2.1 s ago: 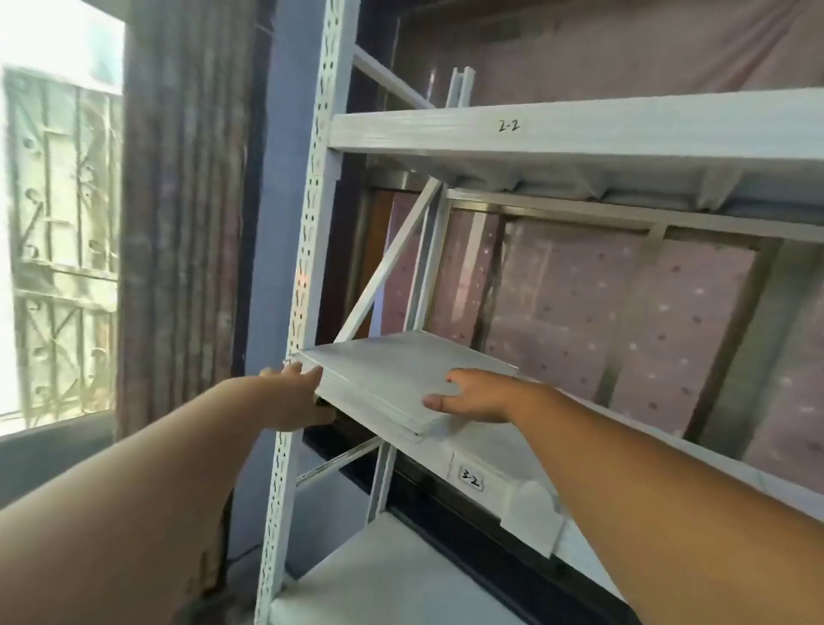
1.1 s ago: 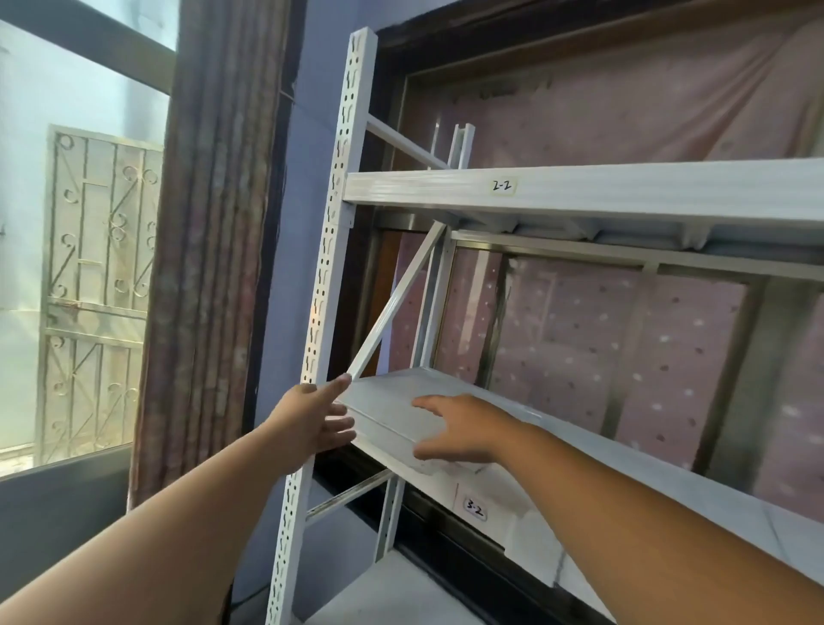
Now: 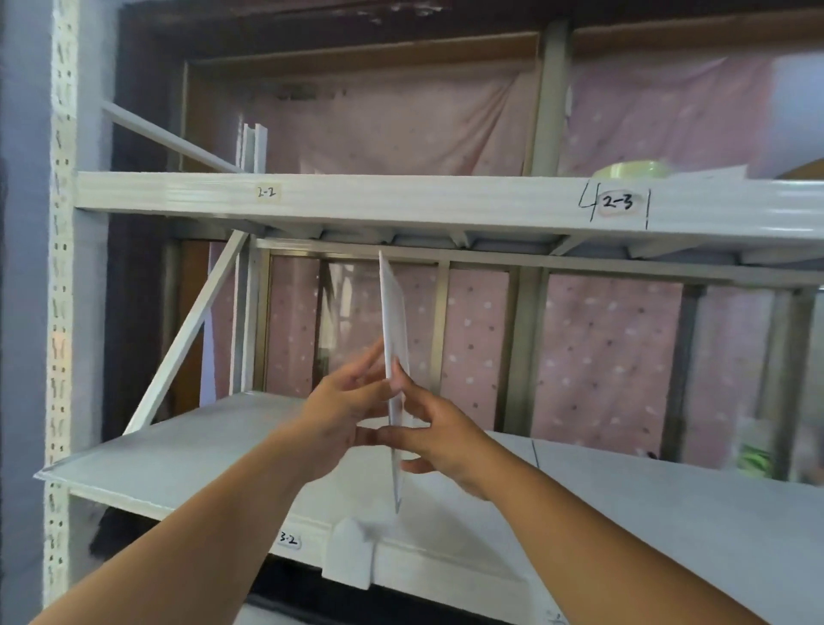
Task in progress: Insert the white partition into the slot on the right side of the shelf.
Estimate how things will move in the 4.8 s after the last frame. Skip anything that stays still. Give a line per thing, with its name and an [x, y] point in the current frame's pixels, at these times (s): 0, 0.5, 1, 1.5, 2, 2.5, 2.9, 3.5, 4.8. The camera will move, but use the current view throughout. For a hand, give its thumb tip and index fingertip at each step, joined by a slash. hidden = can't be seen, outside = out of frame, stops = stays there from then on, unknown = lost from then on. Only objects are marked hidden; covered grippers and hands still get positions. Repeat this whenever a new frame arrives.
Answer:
white translucent partition panel: [394, 367] [619, 375] outside outside outside outside outside outside outside
left hand: [406, 380]/[399, 339] [646, 385]/[627, 350] outside outside outside outside outside outside outside
right hand: [370, 424]/[393, 352] [606, 424]/[609, 365] outside outside outside outside outside outside outside

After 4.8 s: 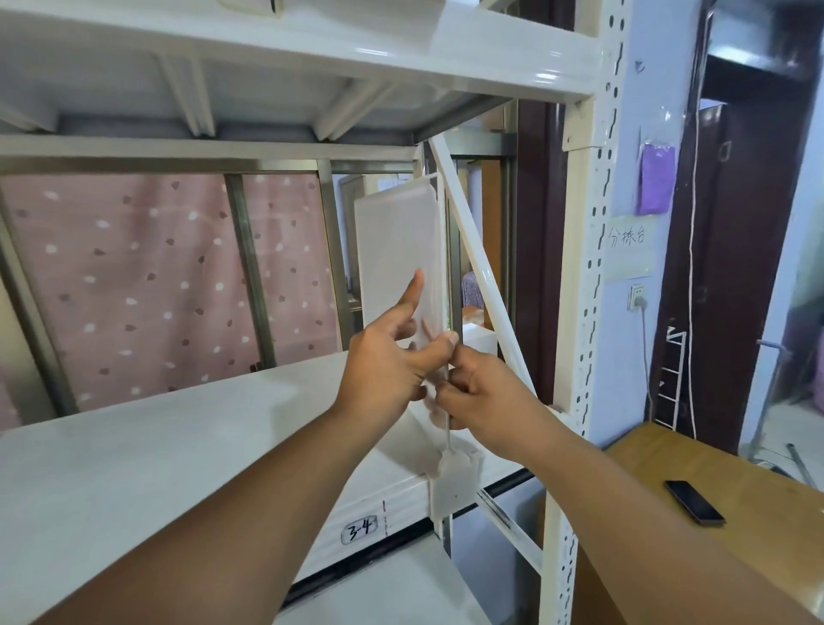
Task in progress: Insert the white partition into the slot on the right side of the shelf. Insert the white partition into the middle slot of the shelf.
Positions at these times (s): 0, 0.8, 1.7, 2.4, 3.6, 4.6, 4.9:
white translucent partition panel: [402, 299] [386, 296] [343, 315] [269, 331] stops
left hand: [452, 330]/[412, 268] [454, 335]/[407, 281] [302, 396]/[285, 341] [35, 452]/[54, 389] unknown
right hand: [435, 382]/[416, 355] [439, 378]/[420, 349] [389, 399]/[465, 322] [217, 434]/[290, 323] unknown

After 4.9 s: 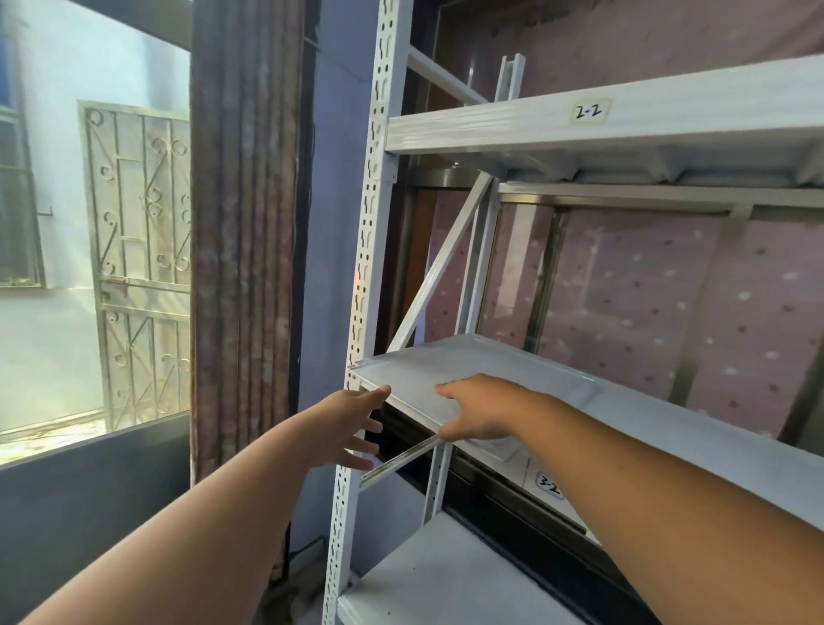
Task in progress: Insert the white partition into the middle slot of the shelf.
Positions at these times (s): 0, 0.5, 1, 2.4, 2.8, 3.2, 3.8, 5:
white translucent partition panel: [470, 380] [480, 377] [572, 350] outside outside outside outside outside
left hand: [392, 391]/[382, 412] [434, 373]/[428, 365] [571, 328]/[569, 278] outside outside outside outside outside
right hand: [440, 430]/[437, 380] [460, 420]/[451, 362] [577, 434]/[567, 310] outside outside outside outside outside

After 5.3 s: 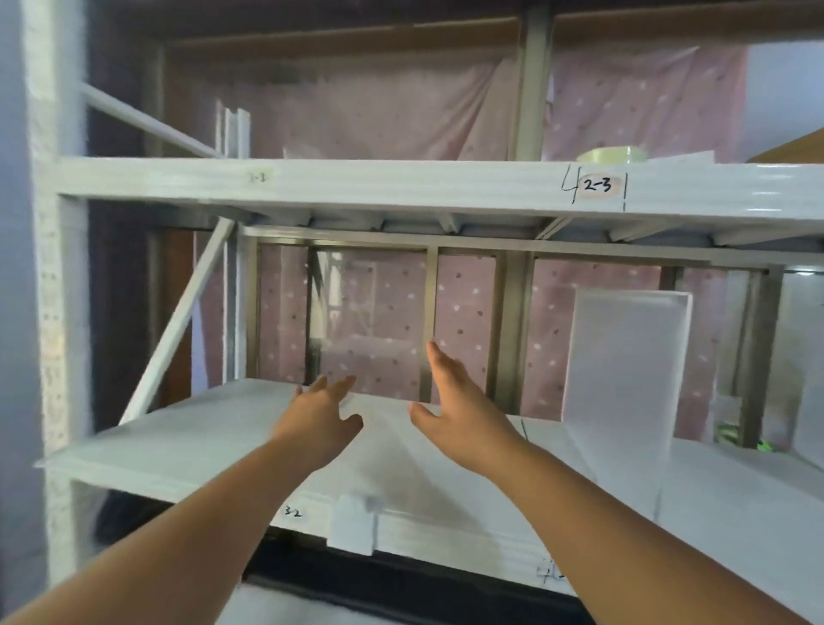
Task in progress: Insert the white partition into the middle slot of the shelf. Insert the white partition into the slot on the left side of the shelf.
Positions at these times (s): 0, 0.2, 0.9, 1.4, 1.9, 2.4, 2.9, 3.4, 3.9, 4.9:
white translucent partition panel: [193, 436] [193, 436] [193, 436] [194, 437] [198, 439] [268, 369] [350, 356] [364, 357] [371, 359] [374, 361]
left hand: [359, 412]/[352, 367] [258, 427]/[244, 384] [68, 492]/[37, 456] [32, 512]/outside [110, 454]/[109, 467] [269, 376]/[258, 329] [342, 371]/[341, 335] [358, 369]/[364, 338] [366, 373]/[377, 347] [362, 405]/[376, 379]
right hand: [406, 399]/[429, 335] [345, 406]/[369, 354] [168, 471]/[201, 419] [157, 492]/[185, 435] [164, 489]/[178, 428] [247, 427]/[261, 367] [319, 396]/[343, 345] [335, 394]/[354, 347] [349, 401]/[361, 359] [346, 436]/[369, 378]

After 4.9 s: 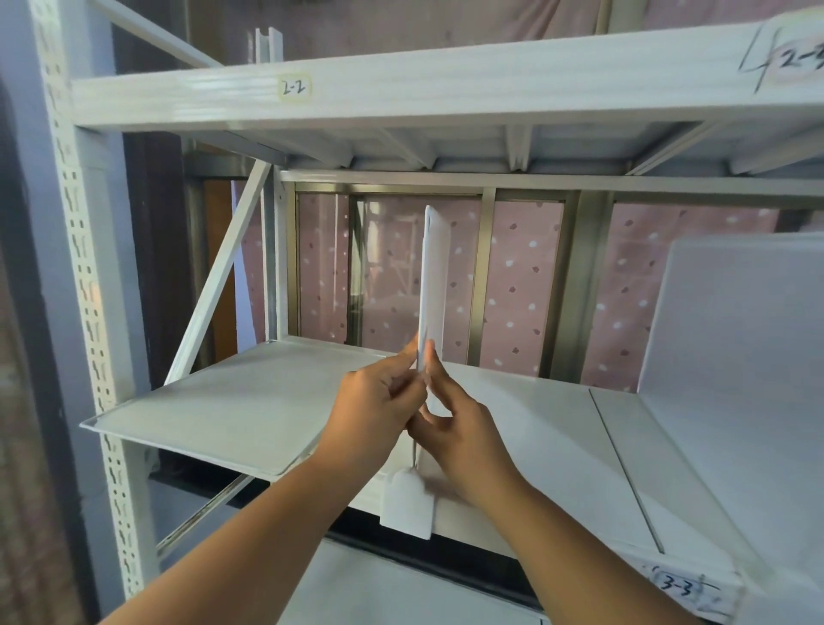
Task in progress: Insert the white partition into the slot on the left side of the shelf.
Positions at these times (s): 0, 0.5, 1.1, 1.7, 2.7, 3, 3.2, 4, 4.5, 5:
white translucent partition panel: [431, 322] [430, 326] [428, 322] [428, 322] [410, 310] [405, 306] [403, 306] [391, 314] [379, 317] [552, 451]
white plastic slot clip: [407, 503] [407, 503] [407, 503] [402, 500] [375, 493] [368, 490] [367, 490] [348, 483] [336, 479] [338, 480]
left hand: [420, 374]/[436, 344] [418, 386]/[407, 351] [412, 545]/[411, 539] [416, 523]/[435, 506] [390, 514]/[410, 493] [377, 511]/[403, 500] [377, 510]/[398, 505] [355, 504]/[377, 498] [340, 499]/[361, 487] [371, 487]/[400, 494]
right hand: [400, 408]/[427, 342] [407, 434]/[444, 372] [425, 506]/[441, 436] [423, 502]/[446, 453] [379, 500]/[451, 473] [374, 512]/[435, 460] [380, 516]/[425, 459] [349, 480]/[402, 476] [335, 479]/[394, 470] [404, 508]/[419, 438]

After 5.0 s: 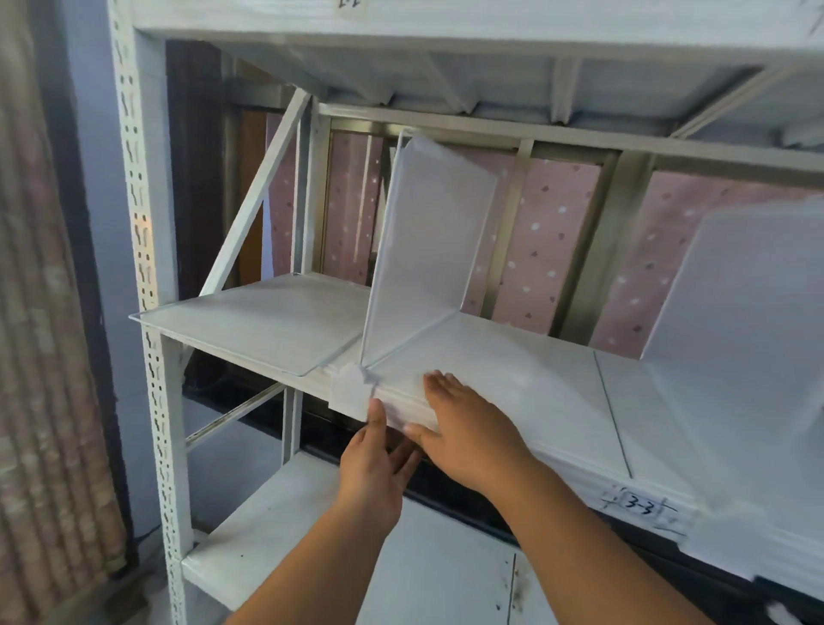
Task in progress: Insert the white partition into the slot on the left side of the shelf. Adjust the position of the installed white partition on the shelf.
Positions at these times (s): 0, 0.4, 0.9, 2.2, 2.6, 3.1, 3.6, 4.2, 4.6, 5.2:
white translucent partition panel: [744, 348] [744, 348] [744, 348] [723, 316] [717, 314] [690, 317] [685, 327] stops
white translucent partition panel: [427, 245] [427, 245] [427, 245] [427, 245] [427, 245] [427, 245] [427, 245] [502, 383] [464, 266] [427, 240]
white plastic slot clip: [724, 541] [724, 541] [724, 541] [691, 519] [690, 515] [670, 511] [681, 505] [681, 505] [681, 505] hidden
left hand: [380, 399]/[404, 412] [515, 435]/[549, 467] [622, 473]/[659, 512] [626, 477]/[698, 522] [630, 473]/[698, 517] [604, 478]/[629, 501] [683, 551]/[650, 553] [505, 433]/[506, 411] [459, 255]/[458, 270] [392, 237]/[402, 225]
right hand: [407, 417]/[427, 363] [545, 443]/[559, 379] [794, 552]/[775, 509] [722, 534]/[742, 486] [716, 528]/[742, 483] [702, 520]/[748, 492] [706, 523]/[761, 506] [637, 518]/[613, 508] [474, 411]/[468, 395] [351, 323]/[408, 270]

